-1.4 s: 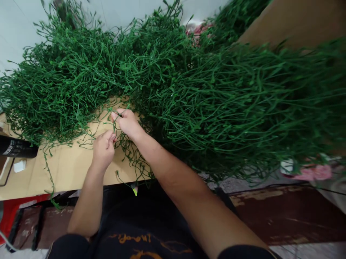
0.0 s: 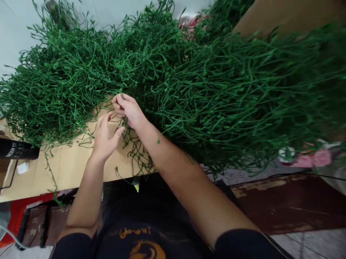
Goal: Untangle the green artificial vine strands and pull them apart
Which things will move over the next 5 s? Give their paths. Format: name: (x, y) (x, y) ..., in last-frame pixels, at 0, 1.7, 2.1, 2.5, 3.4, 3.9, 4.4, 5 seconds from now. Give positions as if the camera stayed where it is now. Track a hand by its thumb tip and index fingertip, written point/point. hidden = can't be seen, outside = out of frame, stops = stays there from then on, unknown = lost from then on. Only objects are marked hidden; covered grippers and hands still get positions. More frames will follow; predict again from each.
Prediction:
green artificial vine strand: (121, 115) (127, 112) (125, 122) (115, 120) (112, 119) (116, 119) (112, 120) (113, 122)
left hand: (124, 127)/(116, 113) (141, 115)/(136, 98) (125, 129)/(125, 129) (110, 122)/(114, 125) (110, 121)/(110, 120) (112, 125)/(112, 129) (108, 114)/(114, 119) (110, 114)/(116, 122)
right hand: (116, 92)/(115, 102) (128, 80)/(125, 97) (137, 77)/(126, 98) (121, 85)/(117, 102) (108, 106)/(119, 115) (112, 102)/(116, 113) unknown

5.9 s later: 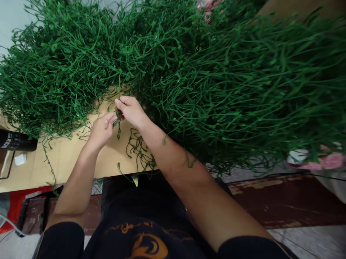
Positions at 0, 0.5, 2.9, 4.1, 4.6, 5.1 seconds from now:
green artificial vine strand: (118, 115) (121, 115) (97, 113) hidden hidden hidden
left hand: (116, 118)/(111, 127) (118, 120)/(117, 127) (104, 104)/(96, 98) unknown
right hand: (112, 99)/(118, 108) (121, 85)/(126, 97) (97, 123)/(97, 122) (101, 135)/(106, 136) (102, 133)/(107, 135) (96, 126)/(99, 132)

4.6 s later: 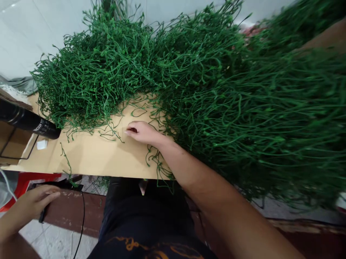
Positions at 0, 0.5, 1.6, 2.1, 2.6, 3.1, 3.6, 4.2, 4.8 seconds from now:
tangled green vine sprig: (110, 131) (110, 131) (121, 130) (136, 122) (142, 119) (146, 128) (147, 130) (150, 131) (145, 121)
left hand: (58, 194)/(61, 189) (95, 146)/(96, 142) (115, 125)/(114, 132) (125, 129)/(127, 131) (121, 129)/(122, 123) (130, 123)/(130, 113) (119, 116)/(119, 123) (150, 87)/(153, 88) (133, 124)/(131, 123)
right hand: (124, 132)/(128, 135) (121, 124)/(123, 130) (150, 166)/(148, 147) (136, 130)/(135, 129) (144, 123)/(146, 122) (155, 127)/(155, 130) (158, 123)/(165, 133) (159, 121)/(163, 131) (159, 113)/(160, 118)

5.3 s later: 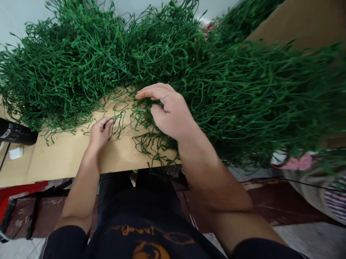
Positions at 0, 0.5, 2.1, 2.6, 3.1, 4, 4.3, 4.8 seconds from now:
left hand: (112, 121)/(113, 126) (114, 119)/(114, 128) (116, 113)/(116, 118) (120, 112)/(119, 119) (114, 113)/(114, 117) (123, 114)/(120, 117) (119, 113)/(117, 115) (109, 112)/(109, 114)
right hand: (149, 107)/(135, 103) (122, 119)/(126, 127) (141, 117)/(147, 134) (127, 120)/(133, 116) (118, 125)/(120, 130) (125, 123)/(130, 128) (122, 126)/(127, 131) (146, 98)/(157, 88)

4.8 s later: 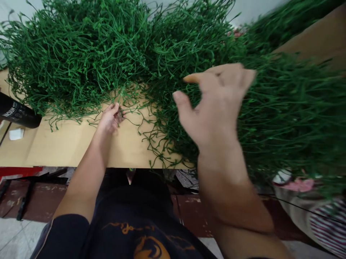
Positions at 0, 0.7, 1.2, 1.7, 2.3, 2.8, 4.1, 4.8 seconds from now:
tangled green vine sprig: (121, 112) (121, 113) (114, 111) (117, 111) (120, 113) (122, 108) (120, 102) (128, 94)
left hand: (118, 105)/(118, 106) (121, 103)/(120, 104) (112, 101)/(110, 103) (119, 102)/(118, 104) (117, 105)/(114, 104) (120, 102)/(118, 104) (122, 105)/(120, 103) (129, 101)/(124, 101)
right hand: (165, 94)/(178, 85) (123, 122)/(131, 125) (127, 130)/(126, 134) (117, 121)/(115, 121) (117, 135)/(117, 139) (172, 96)/(188, 75) (121, 116)/(119, 115) (166, 83)/(172, 81)

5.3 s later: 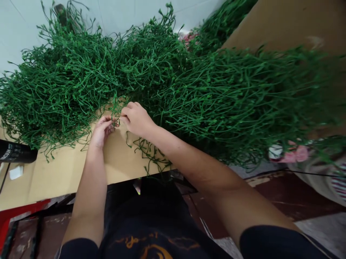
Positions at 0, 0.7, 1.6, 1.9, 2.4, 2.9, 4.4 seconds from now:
tangled green vine sprig: (115, 117) (115, 120) (117, 124) (119, 126) (113, 129) (113, 128) (119, 126)
left hand: (113, 121)/(111, 120) (113, 119)/(111, 117) (116, 119)/(116, 112) (121, 123)/(122, 118) (115, 122)/(115, 121) (115, 121)/(115, 119) (120, 119)/(120, 124)
right hand: (121, 118)/(121, 119) (123, 119)/(117, 116) (122, 125)/(124, 131) (121, 122)/(121, 128) (114, 139)/(117, 143) (131, 115)/(137, 106) (145, 84)/(153, 113)

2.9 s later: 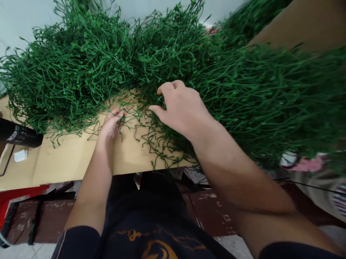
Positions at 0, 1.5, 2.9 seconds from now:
right hand: (146, 105)/(153, 96) (194, 55)/(192, 94) unknown

